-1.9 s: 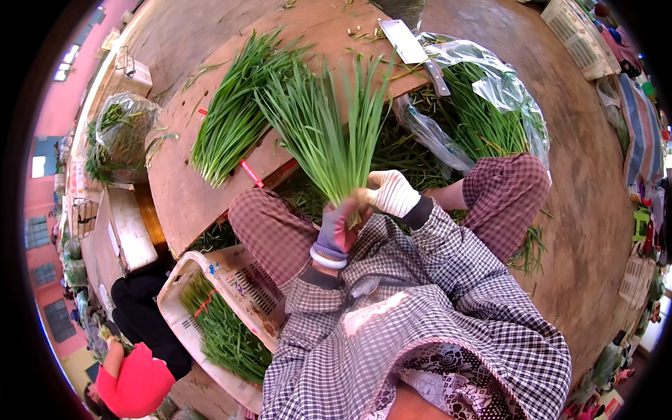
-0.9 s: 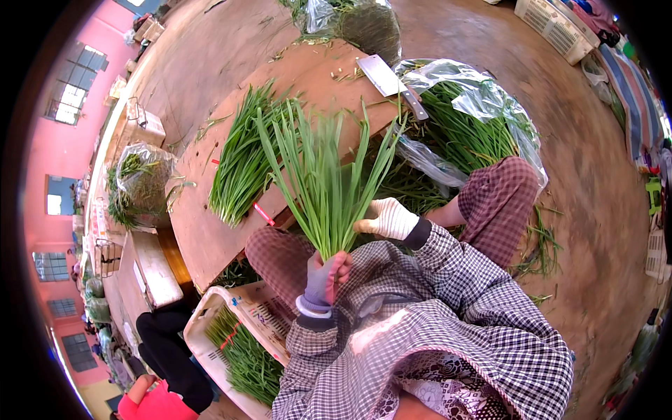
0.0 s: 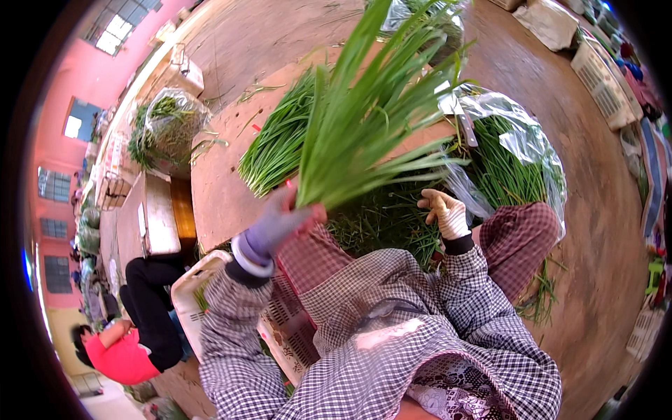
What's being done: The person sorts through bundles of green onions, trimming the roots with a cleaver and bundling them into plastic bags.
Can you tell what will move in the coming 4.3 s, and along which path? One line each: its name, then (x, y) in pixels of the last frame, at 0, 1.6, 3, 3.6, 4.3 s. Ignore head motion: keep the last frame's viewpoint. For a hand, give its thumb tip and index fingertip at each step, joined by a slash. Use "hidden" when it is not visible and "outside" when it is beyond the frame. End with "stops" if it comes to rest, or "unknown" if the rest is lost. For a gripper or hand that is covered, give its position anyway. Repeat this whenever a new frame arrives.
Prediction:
bunch of green onions: (362, 121) (304, 133) hidden hidden hidden
bunch of green onions: hidden hidden (518, 189) (517, 189) (506, 181)
left hand: (317, 209)/(320, 198) (239, 185)/(231, 174) (512, 202)/(499, 207) (512, 207)/(508, 211) (505, 206)/(501, 208)
right hand: (434, 193)/(425, 192) (414, 209)/(412, 206) (545, 218)/(546, 218) (534, 199)/(535, 200) (501, 219)/(501, 220)

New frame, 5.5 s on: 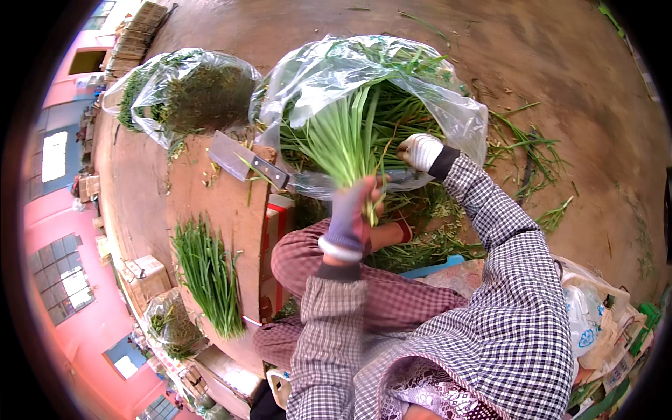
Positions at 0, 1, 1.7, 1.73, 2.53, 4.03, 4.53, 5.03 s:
bunch of green onions: (346, 149) (306, 136) (237, 253) (240, 258) (238, 244) (242, 237) (241, 244) (240, 250)
cleaver with black handle: (244, 161) (244, 161) (244, 161) (244, 161) (249, 153) (217, 188) (240, 196) (215, 185)
left hand: (366, 178)/(375, 175) (386, 240)/(338, 215) (252, 245)/(215, 236) (254, 242)/(220, 234) (255, 242)/(215, 229) (254, 220)/(213, 207) (257, 216)/(228, 207) (261, 224)/(227, 211)
right hand: (399, 157)/(400, 157) (319, 230)/(308, 210) (238, 233)/(231, 226) (241, 229)/(232, 220) (262, 164)/(249, 160) (257, 205)/(245, 192) (278, 202)/(285, 194) (239, 185)/(245, 175)

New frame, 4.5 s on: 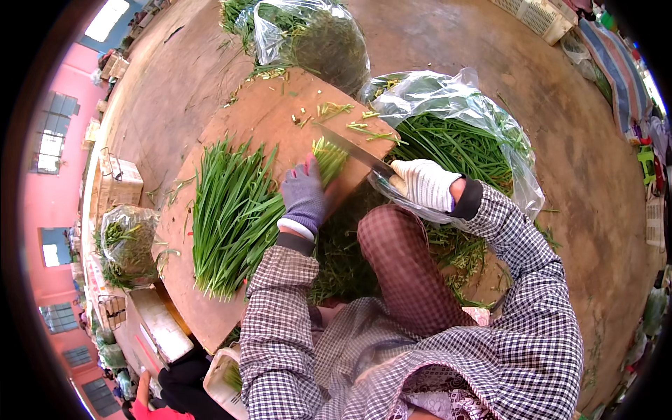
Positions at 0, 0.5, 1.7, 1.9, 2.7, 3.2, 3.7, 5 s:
bunch of green onions: (297, 199) (295, 205) (294, 205) (294, 212) (325, 224) (349, 184) (356, 250) (244, 130)
cleaver with black handle: (357, 152) (317, 128) (338, 127) (320, 130) (317, 141) (314, 150) stops
left hand: (333, 182)/(309, 156) (334, 192)/(309, 159) (313, 194)/(297, 165) (305, 192)/(300, 173) (326, 232)/(282, 194) (424, 341)/(403, 281) (232, 237)/(265, 195) (253, 93)/(253, 85)
right hand: (392, 180)/(401, 177) (340, 143)/(348, 139) (348, 147)/(344, 127) (341, 153)/(341, 141) (279, 183)/(282, 161) (343, 116)/(340, 73) (444, 254)/(436, 175) (253, 171)/(245, 129)

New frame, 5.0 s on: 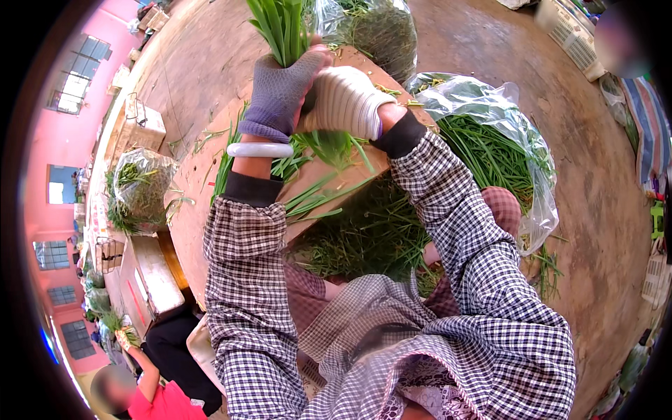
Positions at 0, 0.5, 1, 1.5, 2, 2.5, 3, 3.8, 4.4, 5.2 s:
bunch of green onions: (304, 84) (252, 247) (296, 322) (277, 306) (299, 303) (283, 318) (290, 311) stops
left hand: (327, 51)/(324, 46) (166, 221)/(182, 189) (259, 363)/(266, 349) (247, 346)/(250, 333) (261, 332)/(266, 324) (249, 354)/(255, 343) (252, 341)/(257, 331) (255, 335)/(262, 325) stops
right hand: (301, 126)/(302, 86) (358, 217)/(363, 208) (348, 287)/(350, 248) (391, 245)/(394, 239) (347, 285)/(348, 281) (395, 236)/(406, 233) (324, 263)/(326, 260) (354, 248)/(356, 242) (372, 214)/(380, 212) (385, 215)/(389, 203)

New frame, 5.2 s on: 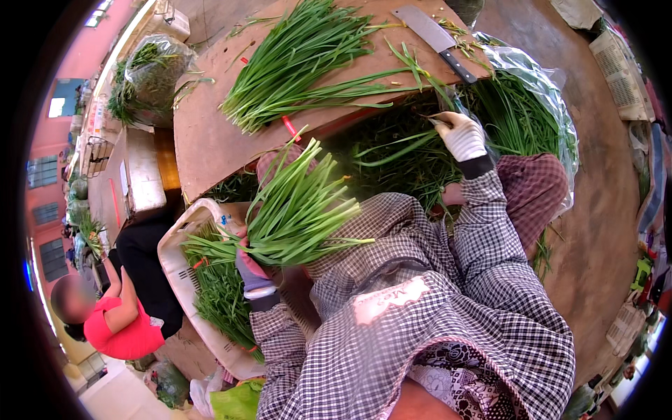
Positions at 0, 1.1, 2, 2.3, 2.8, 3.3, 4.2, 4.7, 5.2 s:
bunch of green onions: (292, 212) (291, 201) (295, 197) stops
left hand: (243, 238)/(249, 228) (246, 236)/(252, 225) (247, 236)/(249, 224) (254, 235)/(253, 223) (255, 233)/(258, 220) (253, 232)/(256, 218) (260, 232)/(256, 220) (256, 232)/(257, 220) (251, 229)/(255, 216)
right hand: (428, 129)/(433, 120) (461, 137)/(458, 142) (349, 193)/(342, 179) (384, 168)/(383, 167) (406, 149)/(407, 143) (351, 158)/(349, 153) (330, 167)/(327, 158) (440, 110)/(439, 110) (350, 187)/(345, 186)

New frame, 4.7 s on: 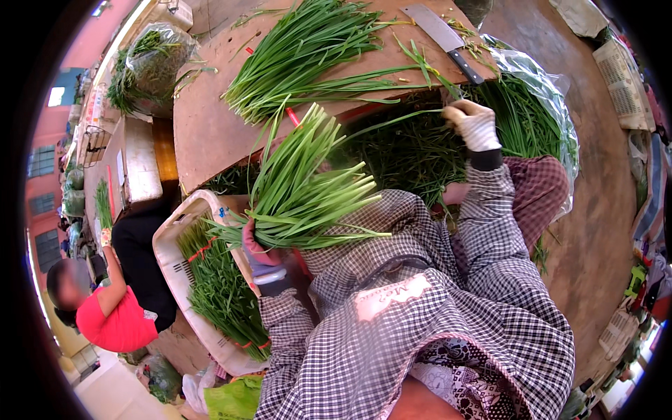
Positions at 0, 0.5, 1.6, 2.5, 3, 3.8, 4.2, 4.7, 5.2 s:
left hand: (253, 225)/(255, 214) (248, 223)/(253, 209) (257, 232)/(254, 219) (256, 227)/(257, 212) (258, 228)/(259, 213) (258, 227)/(259, 213) (260, 228)/(261, 214) (279, 229)/(265, 222) (266, 232)/(262, 222)
right hand: (446, 109)/(445, 109) (353, 182)/(348, 181) (377, 140)/(383, 141) (345, 182)/(345, 176) (357, 196)/(353, 185) (378, 160)/(375, 154) (357, 155)/(353, 153) (408, 169)/(404, 159) (410, 183)/(411, 180)

